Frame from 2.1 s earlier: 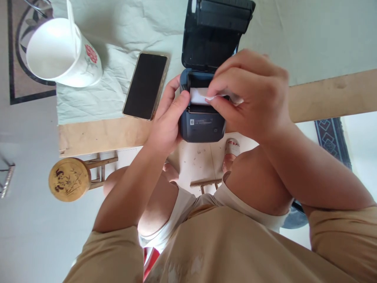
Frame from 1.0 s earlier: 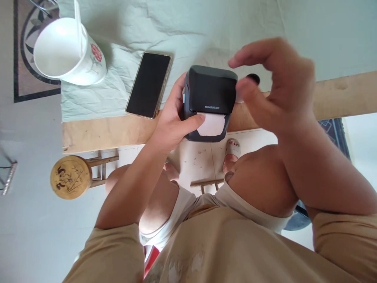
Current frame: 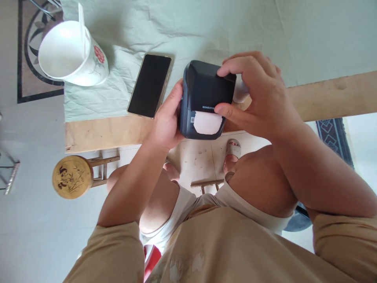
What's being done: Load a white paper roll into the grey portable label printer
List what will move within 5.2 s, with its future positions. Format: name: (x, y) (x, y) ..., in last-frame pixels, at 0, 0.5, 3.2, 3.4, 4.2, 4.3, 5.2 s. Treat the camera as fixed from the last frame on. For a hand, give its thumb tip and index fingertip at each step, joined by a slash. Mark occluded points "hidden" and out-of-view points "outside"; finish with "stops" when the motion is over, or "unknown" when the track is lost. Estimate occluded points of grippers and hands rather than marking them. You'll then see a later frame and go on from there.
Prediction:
white paper roll with wide black core: (240, 90) (240, 90) (240, 90) (245, 86) (232, 85) (229, 85) (215, 88)
left hand: (182, 80)/(206, 83) (171, 77)/(202, 89) (191, 88)/(206, 94) (189, 89)/(205, 97) (193, 89)/(200, 102) (190, 87)/(201, 99) (189, 90)/(194, 103)
right hand: (214, 109)/(217, 80) (224, 112)/(220, 86) (237, 105)/(243, 73) (234, 98)/(237, 74) unknown

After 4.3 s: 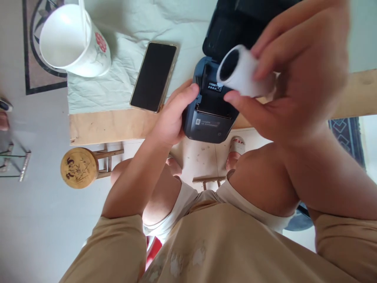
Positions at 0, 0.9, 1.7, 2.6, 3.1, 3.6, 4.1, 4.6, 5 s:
white paper roll with wide black core: (244, 72) (226, 77) (217, 98) hidden hidden hidden (222, 92) (221, 93) (233, 105)
left hand: (196, 78)/(207, 91) (195, 81)/(200, 96) (209, 117)/(206, 68) (207, 90)/(210, 73) (206, 87)/(210, 71) (190, 73)/(206, 70) (199, 72)/(217, 68) (204, 81)/(219, 66) (199, 81)/(213, 66)
right hand: (224, 97)/(244, 80) (223, 95)/(236, 99) (281, 58)/outside (218, 110)/(222, 66) (217, 111)/(223, 64) (224, 117)/(224, 66) (259, 67)/(271, 45) (223, 100)/(226, 93) (240, 114)/(243, 75)

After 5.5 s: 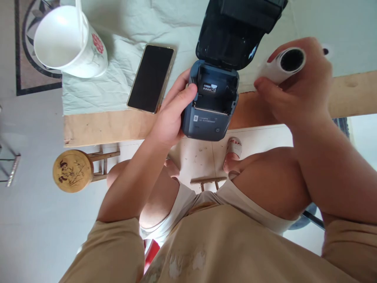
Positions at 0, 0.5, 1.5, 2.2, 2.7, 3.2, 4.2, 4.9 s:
grey portable label printer: (210, 102) (213, 102) (211, 100) (209, 104) (214, 103) (215, 104) (212, 98) (204, 96)
white paper roll with narrow core: (326, 51) (326, 51) (270, 56) (212, 97) (216, 99) hidden hidden hidden
white paper roll with wide black core: (281, 67) (264, 71) stops
left hand: (195, 80)/(210, 71) (197, 78)/(211, 74) (197, 79)/(211, 71) (198, 87)/(208, 69) (208, 116)/(202, 65) (206, 116)/(204, 71) (183, 72)/(199, 51) (171, 73)/(193, 85)
right hand: (258, 87)/(271, 66) (306, 66)/(333, 15) (235, 98)/(247, 41) (217, 106)/(216, 109) (294, 55)/outside (217, 110)/(223, 71) (216, 103)/(228, 59) (211, 110)/(216, 55)

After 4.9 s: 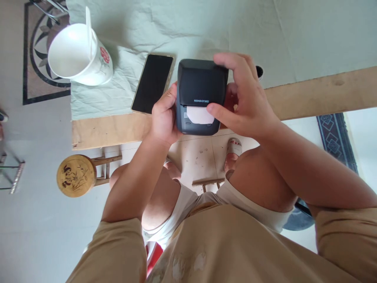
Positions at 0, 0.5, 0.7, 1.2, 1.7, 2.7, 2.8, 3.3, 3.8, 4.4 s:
grey portable label printer: (201, 97) (207, 101) stops
white paper roll with narrow core: hidden (215, 91) (213, 92) (230, 93) (312, 67) (274, 69) (279, 64) stops
white paper roll with wide black core: (259, 72) (259, 72) (259, 72) (259, 72) (259, 72) (259, 72) (259, 72) (251, 79) (271, 69) (264, 81)
left hand: (170, 79)/(191, 88) (194, 84)/(205, 83) (196, 86)/(204, 83) (196, 87)/(206, 86) (193, 82)/(213, 85) (197, 85)/(206, 84) (198, 85)/(207, 85) (198, 89)/(206, 84) (197, 89)/(204, 79) (197, 88)/(206, 78)
right hand: (207, 110)/(210, 62) (252, 56)/(253, 54) (216, 97)/(215, 91) (233, 103)/(232, 75) (307, 52)/(321, 49) (266, 85)/(278, 58) (277, 80)/(290, 46) (250, 94)/(243, 70) (262, 90)/(277, 50) (247, 95)/(257, 59)

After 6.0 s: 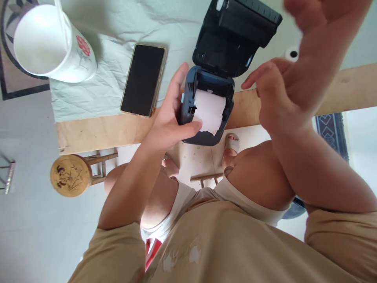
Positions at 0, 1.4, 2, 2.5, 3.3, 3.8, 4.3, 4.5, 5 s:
white paper roll with wide black core: (210, 103) hidden hidden hidden (208, 95) (213, 103) (291, 62) (258, 82) (249, 90)
left hand: (199, 129)/(187, 64) (187, 86)/(205, 72) (188, 88)/(203, 73) (178, 81)/(196, 84) (189, 85)/(200, 77) (194, 89)/(207, 85) (187, 83)/(204, 74) stops

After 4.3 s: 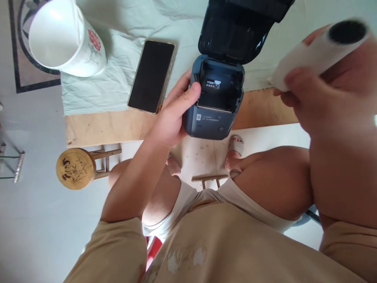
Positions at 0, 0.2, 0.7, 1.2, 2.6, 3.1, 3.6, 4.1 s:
white paper roll with narrow core: (303, 62) (303, 62) (303, 62) (298, 61) (319, 57) (325, 46) (251, 69) (214, 95)
white paper roll with wide black core: (318, 55) (275, 79) (264, 88) stops
left hand: (199, 78)/(216, 70) (198, 78)/(215, 72) (199, 80)/(217, 70) (202, 80)/(215, 65) (201, 80)/(216, 69) (201, 81)/(216, 68) (201, 81)/(215, 78) (191, 76)/(209, 70)
right hand: (286, 75)/(290, 53) (255, 98)/(265, 76) (322, 62)/(350, 5) (284, 85)/(289, 46) (317, 41)/(312, 39) (322, 58)/(334, 18) (245, 90)/(251, 54) (227, 100)/(226, 105)

